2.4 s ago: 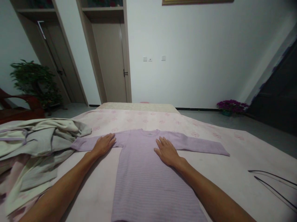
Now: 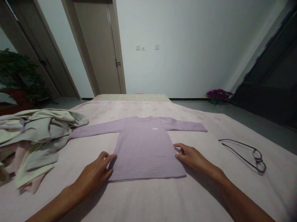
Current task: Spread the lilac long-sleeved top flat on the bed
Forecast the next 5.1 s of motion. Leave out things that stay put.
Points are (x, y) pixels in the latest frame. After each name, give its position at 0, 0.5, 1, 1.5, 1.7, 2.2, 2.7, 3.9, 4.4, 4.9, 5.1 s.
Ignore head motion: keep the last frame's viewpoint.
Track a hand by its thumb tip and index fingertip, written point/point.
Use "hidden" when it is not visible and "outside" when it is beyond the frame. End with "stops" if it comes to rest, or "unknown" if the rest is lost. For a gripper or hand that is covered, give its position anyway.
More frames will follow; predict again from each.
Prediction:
left hand: (111, 167)/(117, 157) (124, 172)/(128, 174) (125, 171)/(129, 173) (123, 170)/(128, 172) (124, 171)/(129, 173) (153, 179)/(158, 175) (154, 178)/(160, 174) (156, 175)/(164, 168) (158, 189)/(167, 168) (158, 193)/(167, 170) (158, 193)/(167, 170)
right hand: (177, 155)/(173, 147) (177, 168)/(169, 168) (177, 168)/(168, 167) (172, 164)/(171, 170) (175, 168)/(171, 173) (178, 171)/(169, 172) (156, 139)/(156, 139) (152, 123)/(150, 121) (149, 119)/(148, 119) (143, 127)/(144, 122) (151, 126)/(150, 122)

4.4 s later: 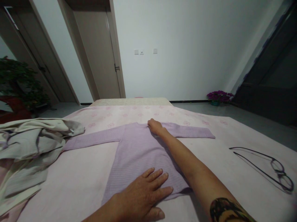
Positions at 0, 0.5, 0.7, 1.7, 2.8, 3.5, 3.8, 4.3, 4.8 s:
left hand: outside/(175, 190) outside/(176, 193) outside/(176, 192) outside/(177, 195) outside/(176, 198) (156, 210)/(169, 203) (152, 216)/(165, 210) outside/(162, 220) (131, 196)/(132, 197)
right hand: (150, 126)/(148, 125) (144, 135)/(144, 129) (153, 133)/(152, 129) (211, 131)/(211, 129) (197, 134)/(198, 131) (200, 195)/(186, 186) (209, 201)/(193, 195) (172, 165)/(168, 150) (164, 171)/(160, 153)

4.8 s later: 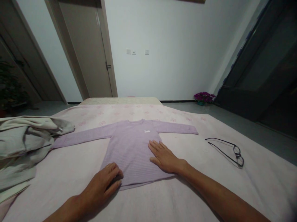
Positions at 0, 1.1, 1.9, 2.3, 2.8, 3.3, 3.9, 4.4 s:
left hand: (121, 179)/(122, 181) (129, 171)/(133, 156) (86, 133)/(82, 135) (126, 130)/(124, 126) stops
right hand: (150, 159)/(148, 145) (141, 154)/(137, 147) (142, 152)/(139, 142) (141, 152)/(139, 142) (150, 142)/(151, 134) (144, 127)/(147, 121) (144, 124)/(149, 120) (146, 138)/(149, 131)

